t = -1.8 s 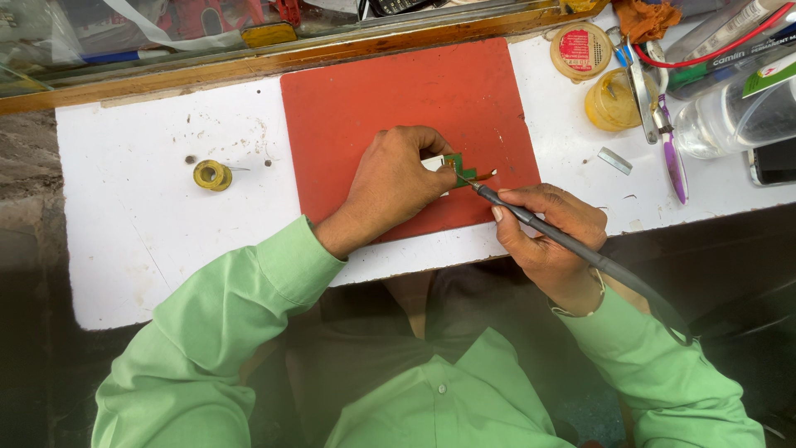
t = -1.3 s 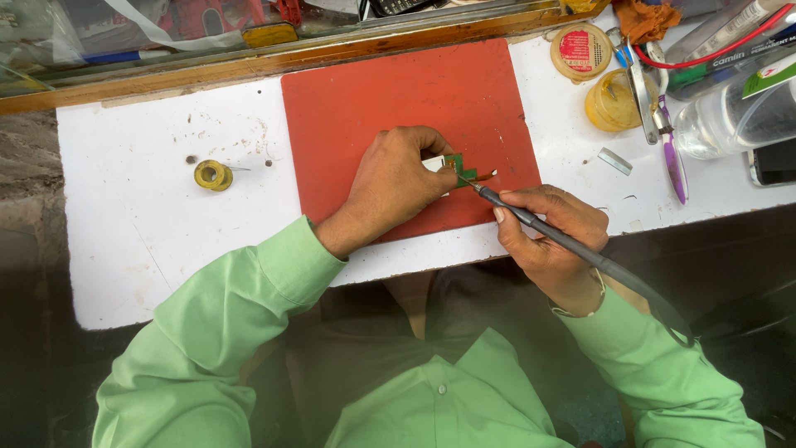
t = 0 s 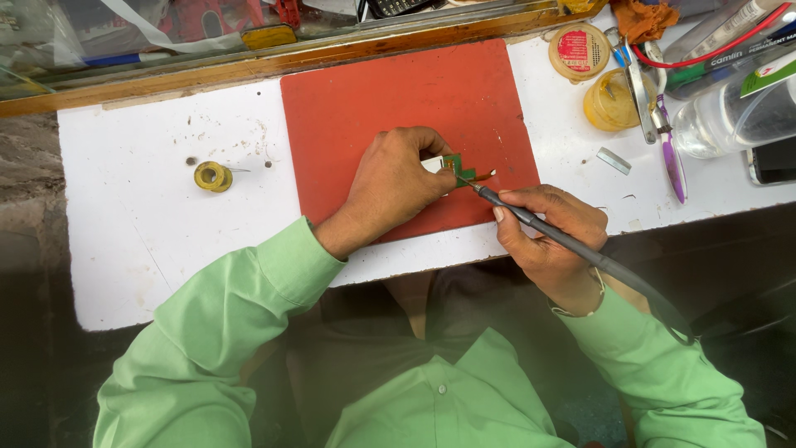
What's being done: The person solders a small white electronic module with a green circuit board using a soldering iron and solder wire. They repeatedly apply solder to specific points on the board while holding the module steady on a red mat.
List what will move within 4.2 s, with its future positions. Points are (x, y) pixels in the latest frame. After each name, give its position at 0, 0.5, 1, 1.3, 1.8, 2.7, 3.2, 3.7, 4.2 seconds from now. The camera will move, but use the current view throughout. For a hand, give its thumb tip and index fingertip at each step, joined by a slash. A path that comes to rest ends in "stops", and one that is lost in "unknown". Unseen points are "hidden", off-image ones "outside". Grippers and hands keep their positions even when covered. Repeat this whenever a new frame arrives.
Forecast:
white display module with green circuit board: (439, 168) (439, 168) (426, 172) (426, 172) (426, 172) (429, 172) (419, 160) stops
black soldering iron: (544, 228) (546, 229) (558, 212) (556, 209) (557, 209) (580, 171) (587, 182) (552, 205) (540, 218)
left hand: (455, 177)/(445, 160) (454, 174)/(446, 159) (417, 276)/(424, 266) (328, 282)/(306, 266) (358, 309)/(341, 300) (435, 181)/(425, 156) (425, 171)/(428, 143) (437, 168)/(433, 153) (443, 166)/(429, 157)
right hand: (499, 206)/(507, 190) (503, 204)/(512, 190) (518, 191)/(523, 181) (514, 188)/(519, 177) (512, 187)/(519, 175) (539, 155)/(546, 145) (548, 162)/(555, 161) (509, 191)/(515, 182) (496, 197)/(500, 186)

